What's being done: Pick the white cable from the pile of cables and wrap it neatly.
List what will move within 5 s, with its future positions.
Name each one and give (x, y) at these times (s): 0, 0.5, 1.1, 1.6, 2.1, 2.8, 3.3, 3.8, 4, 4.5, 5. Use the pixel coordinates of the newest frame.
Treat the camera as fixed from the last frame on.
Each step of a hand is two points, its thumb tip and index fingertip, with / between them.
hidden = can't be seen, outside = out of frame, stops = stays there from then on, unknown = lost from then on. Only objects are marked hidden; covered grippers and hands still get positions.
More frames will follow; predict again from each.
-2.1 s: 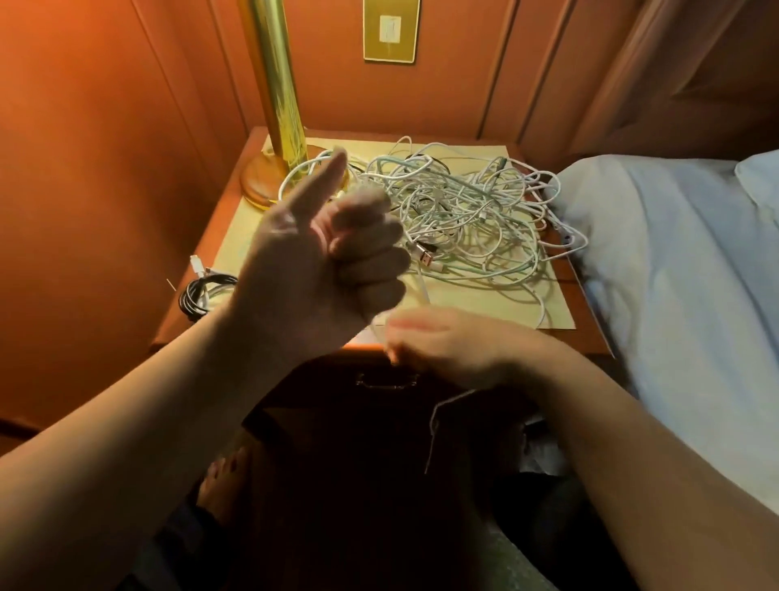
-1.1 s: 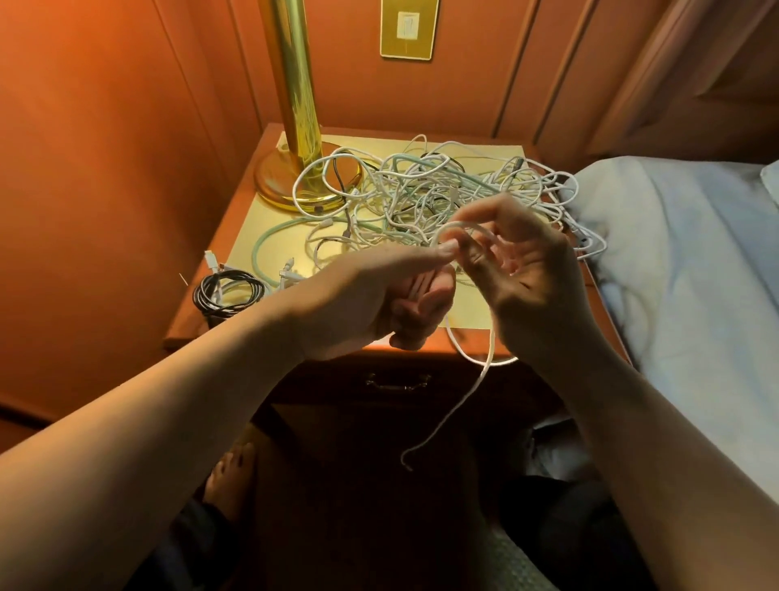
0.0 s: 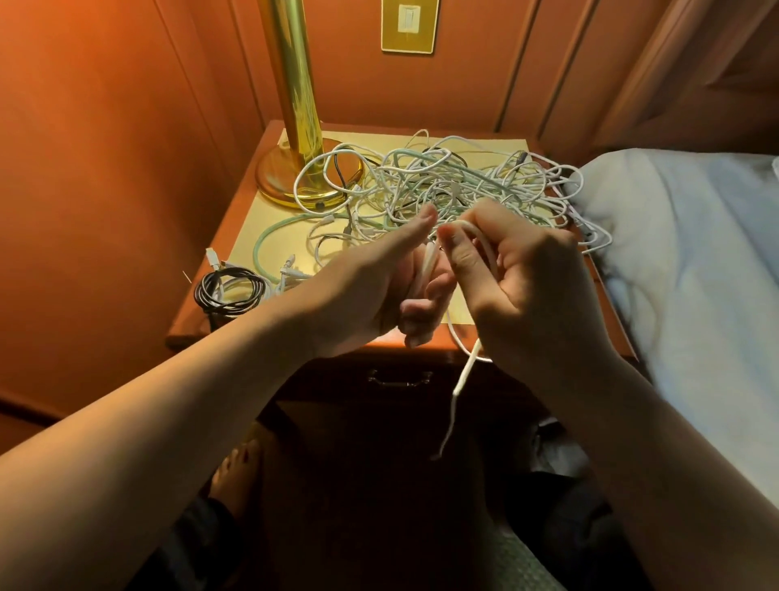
white cable: (432, 253) (465, 352) (370, 267) (436, 261) (377, 248) (416, 265) (382, 276) (395, 273) (391, 277) (375, 279) (361, 254)
left hand: (437, 224)/(435, 301) (443, 242)/(439, 288) (382, 205)/(410, 250) (439, 248)/(405, 285) (360, 176)/(396, 194) (441, 239)/(376, 297) (400, 207)/(416, 227) (379, 176)/(391, 258) (397, 187)/(389, 262) (378, 211)/(338, 255) (347, 190)/(313, 234)
right hand: (453, 231)/(469, 263) (422, 259)/(420, 315) (407, 289)/(432, 342) (447, 240)/(449, 267) (407, 269)/(438, 336) (450, 237)/(441, 278) (414, 250)/(412, 287) (408, 257)/(414, 284) (410, 255)/(414, 288) (429, 272)/(432, 296) (419, 276)/(409, 300)

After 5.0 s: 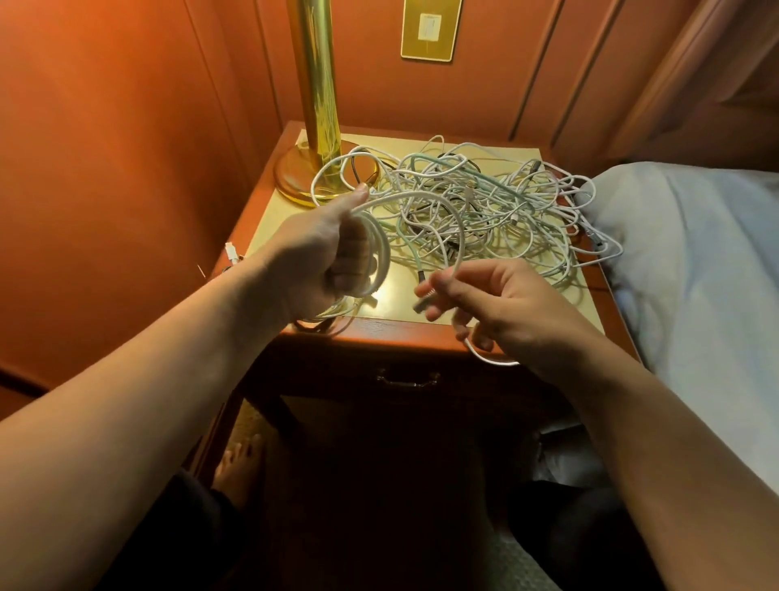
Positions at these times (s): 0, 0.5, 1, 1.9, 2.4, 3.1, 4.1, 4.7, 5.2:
white cable: (380, 253) (390, 259) (388, 278) (399, 305) (421, 339) (427, 284) (453, 257) (456, 251) (455, 266)
left hand: (369, 191)/(334, 232) (388, 201)/(355, 230) (399, 209)/(380, 259) (411, 230)/(383, 278) unknown
right hand: (435, 277)/(424, 301) (441, 259)/(427, 263) (400, 268)/(367, 304) (353, 414)/(376, 418) (351, 432)/(369, 428) (415, 297)/(430, 301) (494, 222)/(495, 258) (501, 223)/(503, 257) (485, 238)/(485, 270)

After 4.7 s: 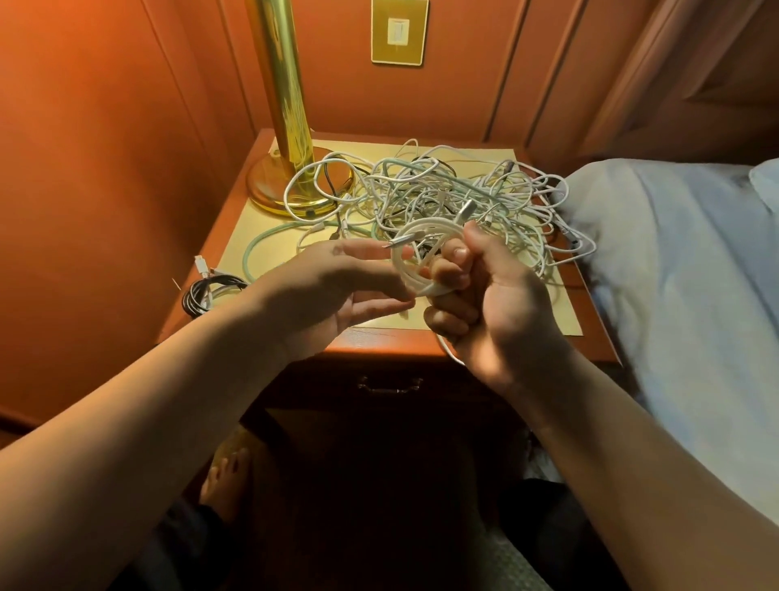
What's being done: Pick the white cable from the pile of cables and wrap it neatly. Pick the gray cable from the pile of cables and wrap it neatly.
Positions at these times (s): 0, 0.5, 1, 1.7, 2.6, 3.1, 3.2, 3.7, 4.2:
white cable: (426, 256) (426, 270) (430, 263) (370, 290) (381, 327) stops
gray cable: (453, 355) (453, 355) (453, 355) (453, 355) (453, 355) (453, 355) (421, 300) (412, 250) (426, 301)
left hand: (405, 286)/(410, 258) (424, 290)/(436, 288) (417, 270)/(411, 269) (366, 287)/(346, 280) (354, 231)/(328, 256) (384, 202)/(380, 234) (381, 193)/(380, 218) (363, 188)/(378, 188) (382, 195)/(400, 197)
right hand: (468, 226)/(470, 260) (455, 241)/(454, 274) (465, 236)/(474, 270) (394, 274)/(389, 295) (425, 264)/(435, 263) (388, 244)/(399, 252) (383, 244)/(393, 249) (461, 203)/(472, 261) (538, 310)/(549, 294)

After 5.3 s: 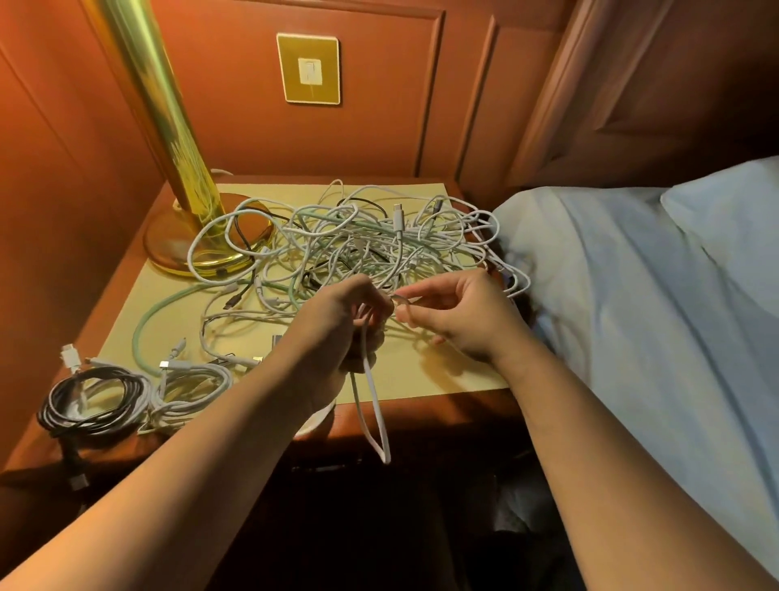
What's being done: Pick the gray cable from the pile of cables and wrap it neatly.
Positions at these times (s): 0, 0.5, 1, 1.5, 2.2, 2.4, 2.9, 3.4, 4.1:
gray cable: (369, 359) (308, 291) (354, 277) (350, 273) (378, 304) (382, 304) (364, 230) (350, 243) (375, 254)
left hand: (386, 307)/(377, 318) (345, 243)/(315, 258) (406, 290)/(395, 269) (407, 263)/(388, 297) (410, 314)/(372, 331) (395, 311)/(375, 325) (396, 227)/(385, 242) (389, 249)/(360, 267) (410, 264)/(399, 281)
right hand: (394, 310)/(396, 295) (398, 304)/(412, 299) (366, 304)/(371, 321) (378, 302)/(379, 322) (398, 316)/(390, 321) (395, 311)/(392, 318) (386, 300)/(388, 303) (385, 283)/(388, 307) (379, 301)/(382, 303)

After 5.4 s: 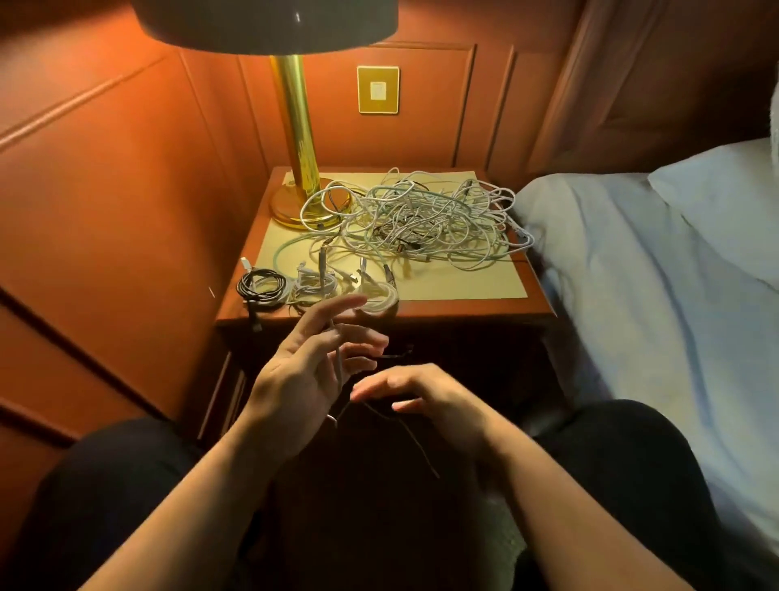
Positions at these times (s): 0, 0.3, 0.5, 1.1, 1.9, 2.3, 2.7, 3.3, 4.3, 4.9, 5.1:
gray cable: (341, 378) (355, 433) (383, 422) (428, 412) (378, 463) (393, 465) (369, 472) (383, 466) (352, 454) (388, 481) (397, 471)
left hand: (351, 334)/(371, 303) (352, 401)/(379, 375) (350, 418)/(349, 414) (410, 468)/(405, 514) (370, 423)/(400, 425) (393, 426)/(412, 502) (357, 411)/(373, 433) (392, 430)/(411, 470) (338, 400)/(364, 421) (398, 441)/(393, 515) (402, 451)/(382, 505)
right hand: (388, 376)/(354, 392) (358, 438)/(352, 431) (393, 433)/(392, 469) (439, 403)/(424, 431) (396, 486)/(400, 517) (402, 430)/(402, 444) (368, 473)/(373, 521) (379, 497)/(393, 530) (367, 487)/(373, 543) (407, 454)/(410, 448) (396, 451)/(382, 463)

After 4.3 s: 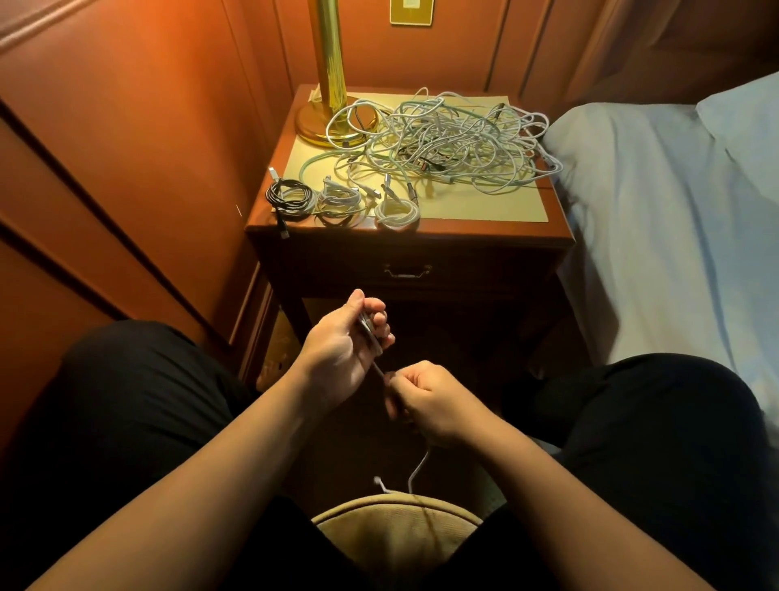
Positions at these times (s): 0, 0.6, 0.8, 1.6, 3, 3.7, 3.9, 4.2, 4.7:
gray cable: (371, 339) (403, 358) (411, 353) (373, 340) (380, 334) (376, 322) (387, 330) (386, 333) (394, 341)
left hand: (360, 293)/(383, 310) (414, 324)/(405, 388) (417, 335)/(397, 374) (386, 318)/(388, 358) (395, 303)/(381, 334) (356, 285)/(352, 317) (367, 294)/(358, 323) (370, 294)/(357, 326) (381, 296)/(368, 335)
right hand: (383, 369)/(386, 411) (421, 337)/(424, 335) (411, 339)/(398, 349) (392, 360)/(394, 388) (387, 323)/(385, 338) (431, 329)/(436, 356) (417, 335)/(408, 342) (422, 331)/(404, 337) (408, 355)/(382, 360)

